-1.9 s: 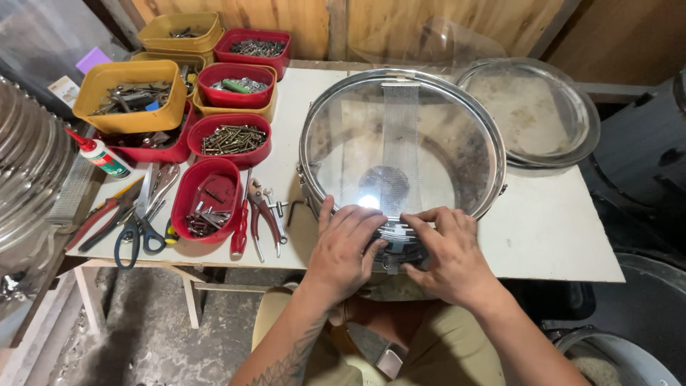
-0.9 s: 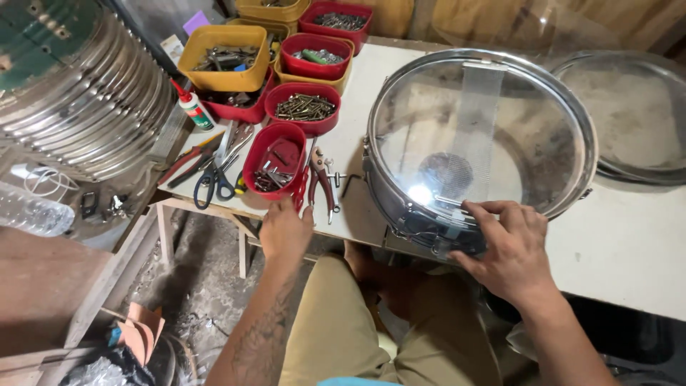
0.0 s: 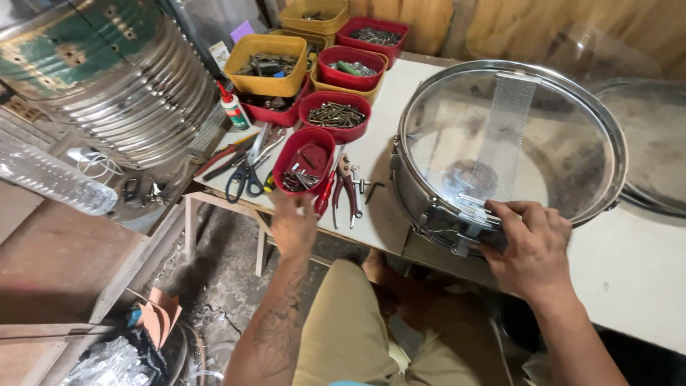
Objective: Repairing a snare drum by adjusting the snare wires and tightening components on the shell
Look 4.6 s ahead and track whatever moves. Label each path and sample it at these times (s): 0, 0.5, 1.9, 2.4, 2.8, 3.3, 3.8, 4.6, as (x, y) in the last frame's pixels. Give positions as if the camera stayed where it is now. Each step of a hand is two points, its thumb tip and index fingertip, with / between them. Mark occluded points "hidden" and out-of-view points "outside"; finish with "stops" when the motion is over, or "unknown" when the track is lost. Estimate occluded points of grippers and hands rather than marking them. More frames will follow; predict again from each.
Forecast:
black and yellow handled screwdriver: (269, 182) (269, 176) (411, 284) (411, 284) (422, 286) (430, 287) (423, 280) (412, 278)
left hand: (312, 218)/(301, 207) (268, 186)/(267, 174) (390, 317)/(393, 287) (389, 317)/(391, 287) (404, 327)/(397, 291) (414, 331)/(407, 293) (402, 321)/(398, 284) (389, 310)/(386, 293)
right hand: (476, 254)/(484, 211) (477, 238)/(488, 195) (474, 229)/(490, 184) (473, 229)/(490, 186) (472, 229)/(490, 185) (480, 227)/(486, 189) (489, 224)/(485, 190) (483, 232)/(486, 192)

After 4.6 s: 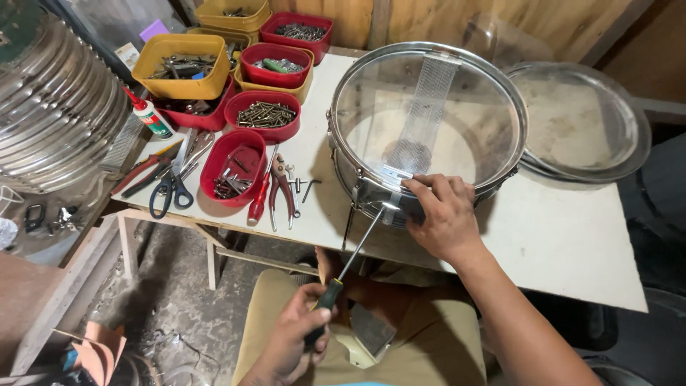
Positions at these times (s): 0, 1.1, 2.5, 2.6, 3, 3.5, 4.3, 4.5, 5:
black and yellow handled screwdriver: (341, 277) (344, 280) (355, 279) (355, 280) (354, 279) (368, 284) (366, 287) (371, 291) (366, 288)
left hand: (327, 310)/(325, 294) (328, 303)/(327, 305) (341, 312)/(336, 299) (341, 312)/(336, 299) (341, 313)/(331, 291) (361, 328)/(352, 301) (359, 321)/(350, 318) (348, 313)/(358, 317) (351, 313)/(352, 319)

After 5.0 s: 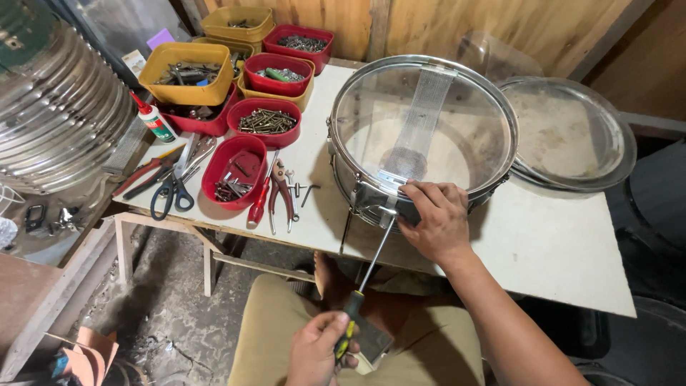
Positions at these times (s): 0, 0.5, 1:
left hand: (345, 314)/(347, 320) (357, 319)/(358, 326) (357, 316)/(361, 321)

